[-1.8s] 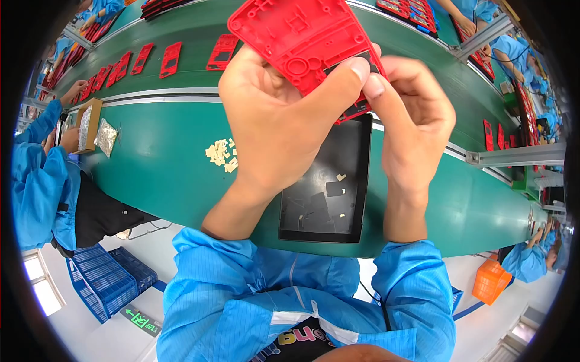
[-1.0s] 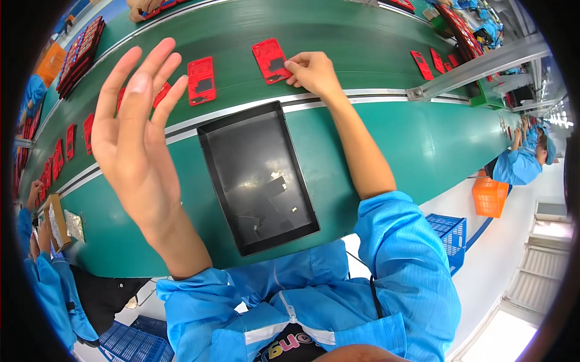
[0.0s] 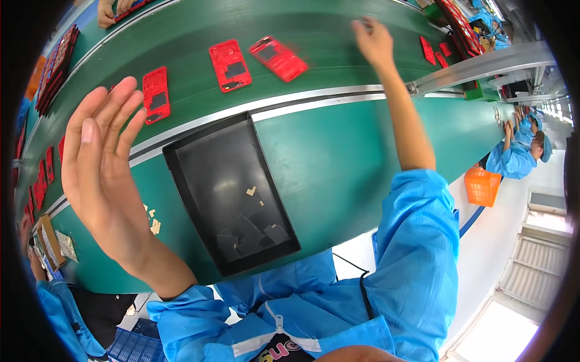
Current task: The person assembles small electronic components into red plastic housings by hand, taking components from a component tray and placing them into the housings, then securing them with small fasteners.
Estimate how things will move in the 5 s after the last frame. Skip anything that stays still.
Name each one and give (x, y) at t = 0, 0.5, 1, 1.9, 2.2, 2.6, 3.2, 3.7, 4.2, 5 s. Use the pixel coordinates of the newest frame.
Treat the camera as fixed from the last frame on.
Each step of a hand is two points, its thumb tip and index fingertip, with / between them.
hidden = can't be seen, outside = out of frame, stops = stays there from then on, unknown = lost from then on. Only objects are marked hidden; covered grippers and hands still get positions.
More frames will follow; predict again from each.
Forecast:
red plastic housing: (279, 59) (261, 69) stops
red plastic housing: (427, 50) (421, 38) (338, 13) (87, 315) (71, 327) hidden hidden (40, 134) hidden hidden
thin black antenna sheet: hidden hidden hidden hidden (245, 232) (221, 107) (195, 72) (197, 75) (187, 91) (146, 104)
left hand: (90, 117)/(110, 80) (100, 116)/(117, 92) (159, 101)/(182, 88) (137, 104)/(148, 83) (132, 110)/(139, 85) (168, 124)/(164, 73) (116, 109)/(130, 71) (151, 98)/(144, 68) (141, 110)/(132, 79) (122, 134)/(116, 88)
right hand: (358, 25)/(369, 20) (413, 42)/(426, 48) (369, 25)/(369, 25) (271, 209)/(254, 203) (258, 228)/(235, 223) (233, 113)/(221, 81) (215, 75)/(213, 45) (219, 71)/(218, 46) (215, 87)/(209, 64) (186, 109)/(149, 81)

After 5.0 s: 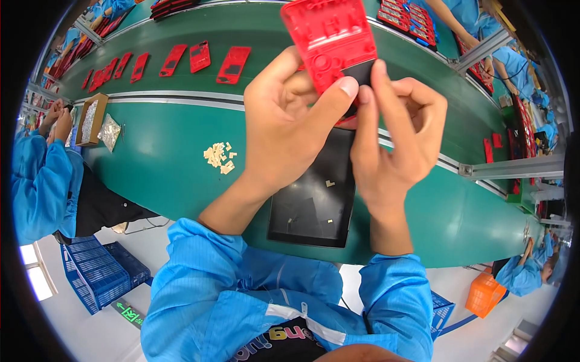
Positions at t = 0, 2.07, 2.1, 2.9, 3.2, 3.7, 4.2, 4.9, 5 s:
red plastic housing: (333, 50) (310, 67) stops
red plastic housing: hidden (495, 171) (478, 153) (365, 117) (344, 108) (343, 92) (348, 65) (356, 52) (357, 51)
thin black antenna sheet: (359, 73) (383, 94) (383, 94) hidden hidden hidden hidden hidden hidden
thin black antenna sheet: hidden hidden hidden (305, 207) (309, 205) (314, 203) (372, 141) (401, 86) (406, 86)
left hand: (350, 76)/(344, 49) (299, 56)/(314, 47) (295, 56)/(309, 48) (354, 69)/(375, 76) (332, 52)/(362, 57) (325, 46)/(351, 48) (322, 57)/(343, 48) (345, 70)/(340, 42) (348, 72)/(344, 47)
right hand: (370, 93)/(378, 67) (481, 137)/(489, 144) (474, 132)/(481, 137) (387, 186)/(379, 176) (320, 221)/(311, 197) (330, 207)/(327, 201) (376, 162)/(392, 143) (410, 99)/(424, 80) (414, 101)/(427, 84)

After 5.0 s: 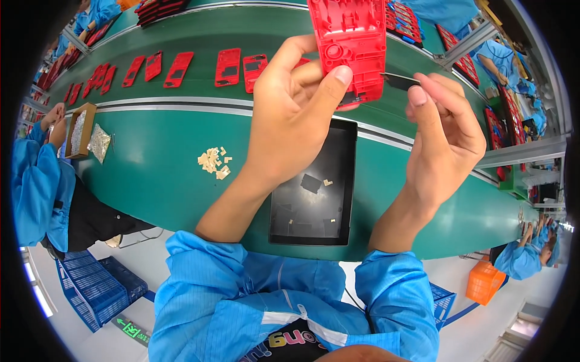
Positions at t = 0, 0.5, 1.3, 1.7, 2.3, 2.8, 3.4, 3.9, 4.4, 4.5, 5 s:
red plastic housing: (350, 50) (355, 57) (306, 58) (315, 59) (351, 84) stops
red plastic housing: (467, 120) (467, 120) (467, 120) (467, 120) (467, 120) (461, 116) (342, 70) stops
red plastic housing: hidden hidden hidden hidden (503, 173) (503, 173) (503, 173) (503, 173) (495, 169) stops
thin black antenna sheet: (401, 81) (377, 83) (341, 85) (342, 81) (353, 90) stops
left hand: (344, 70)/(338, 46) (352, 76)/(350, 55) (344, 81)/(345, 61) (338, 70)/(339, 55) (298, 45)/(304, 34) (298, 48)/(306, 40) (299, 56)/(320, 69) (264, 73)/(280, 122) (262, 89)/(276, 128) (263, 91)/(276, 129) (254, 103)/(263, 131)
right hand: (409, 96)/(421, 79) (396, 92)/(401, 75) (351, 98)/(358, 88) (354, 84)/(351, 89) (404, 94)/(408, 95) (440, 112)/(447, 108) (456, 162)/(448, 172) (486, 171)/(497, 172) (483, 167)/(487, 170) (482, 168)/(485, 170) (479, 170)/(486, 167)

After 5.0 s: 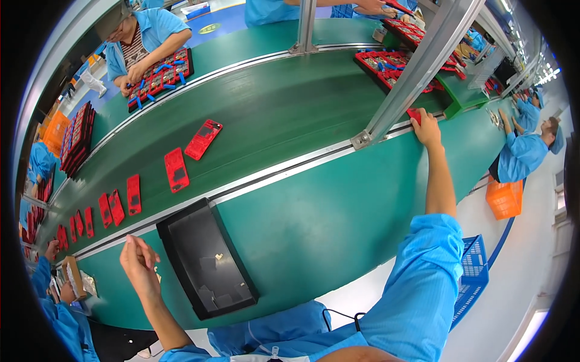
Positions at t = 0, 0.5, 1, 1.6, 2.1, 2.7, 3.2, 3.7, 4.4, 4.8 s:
red plastic housing: (414, 116) (358, 183) (159, 289) (126, 261) (93, 240) (118, 194) (103, 221) (98, 230) (68, 287) (68, 289)
thin black antenna sheet: hidden hidden hidden (190, 275) (130, 254) (123, 223) (130, 223) (127, 228) (124, 230) (131, 230)
left hand: (124, 236)/(142, 250) (145, 255)/(158, 265) (164, 268)/(170, 262) (128, 262)/(129, 239) (98, 239)/(99, 205) (115, 226)/(111, 204) (126, 232)/(116, 209) (125, 234)/(116, 213) (132, 227)/(123, 211) (129, 233)/(118, 211)
right hand: (412, 121)/(417, 111) (379, 170)/(399, 150) (186, 273)/(164, 247) (204, 270)/(195, 267) (154, 248)/(142, 253) (144, 221)/(131, 214) (146, 216)/(142, 200) (145, 219)/(136, 208) (153, 223)/(131, 216) (157, 213)/(161, 217)

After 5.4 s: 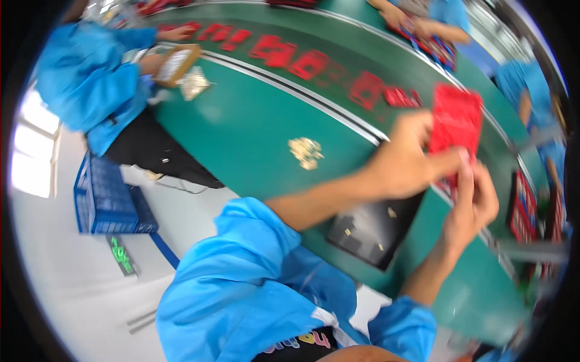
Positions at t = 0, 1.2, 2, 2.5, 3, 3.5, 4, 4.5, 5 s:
red plastic housing: (455, 131) (433, 206) (430, 206) (432, 208) (429, 200) (404, 168) stops
black plastic tray: (376, 213) (238, 112) (232, 109) (233, 108) (233, 108) (233, 108) hidden hidden hidden
left hand: (466, 156)/(466, 134) (213, 124)/(209, 132) (242, 108)/(241, 102) (240, 113)/(236, 109) (369, 170)/(364, 169) (427, 196)/(423, 185) (426, 204)/(429, 188) (425, 205)/(423, 197) (426, 203)/(426, 197)
right hand: (469, 167)/(464, 169) (436, 215)/(432, 222) (436, 216)/(433, 221) (436, 215)/(433, 220) (437, 208)/(433, 212) (417, 190)/(412, 189) (429, 196)/(420, 187) (437, 201)/(429, 194) (438, 200)/(433, 192)

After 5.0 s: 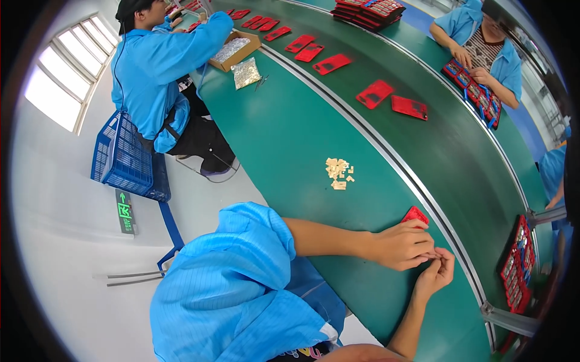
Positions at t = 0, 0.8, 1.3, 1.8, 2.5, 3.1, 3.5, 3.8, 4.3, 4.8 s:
red plastic housing: (301, 43) (301, 43) (301, 43) (301, 43) (301, 33) (420, 84) (443, 109) (441, 110) (460, 123) (443, 110)
red plastic housing: (310, 52) (310, 52) (310, 52) (310, 52) (310, 41) (427, 103) (451, 134) (450, 138) (460, 142) (440, 132)
red plastic housing: (333, 63) (333, 63) (333, 63) (333, 63) (323, 55) (431, 127) (450, 152) (446, 150) (443, 148) (437, 144)
red plastic housing: (374, 94) (378, 102) (457, 175) (460, 170) stops
red plastic housing: (410, 108) (419, 113) (481, 196) (474, 192) (474, 192) (474, 192) (474, 192) (474, 192) (474, 192) (469, 187)
left hand: (426, 260)/(428, 254) (409, 122)/(409, 100) (476, 214)/(474, 175) (361, 70)/(348, 56) (321, 56)/(311, 40) (430, 123)/(423, 101) (450, 145)/(445, 119) (441, 143)/(436, 119) (443, 146)/(441, 120) (426, 111)/(416, 89)
right hand: (440, 258)/(438, 250) (436, 251)/(431, 244) (435, 252)/(429, 246) (431, 253)/(427, 248) (428, 255)/(422, 256) (421, 247)/(419, 247) (423, 243)/(420, 244) (422, 243)/(420, 243) (422, 243)/(420, 243) (465, 191)/(475, 201)

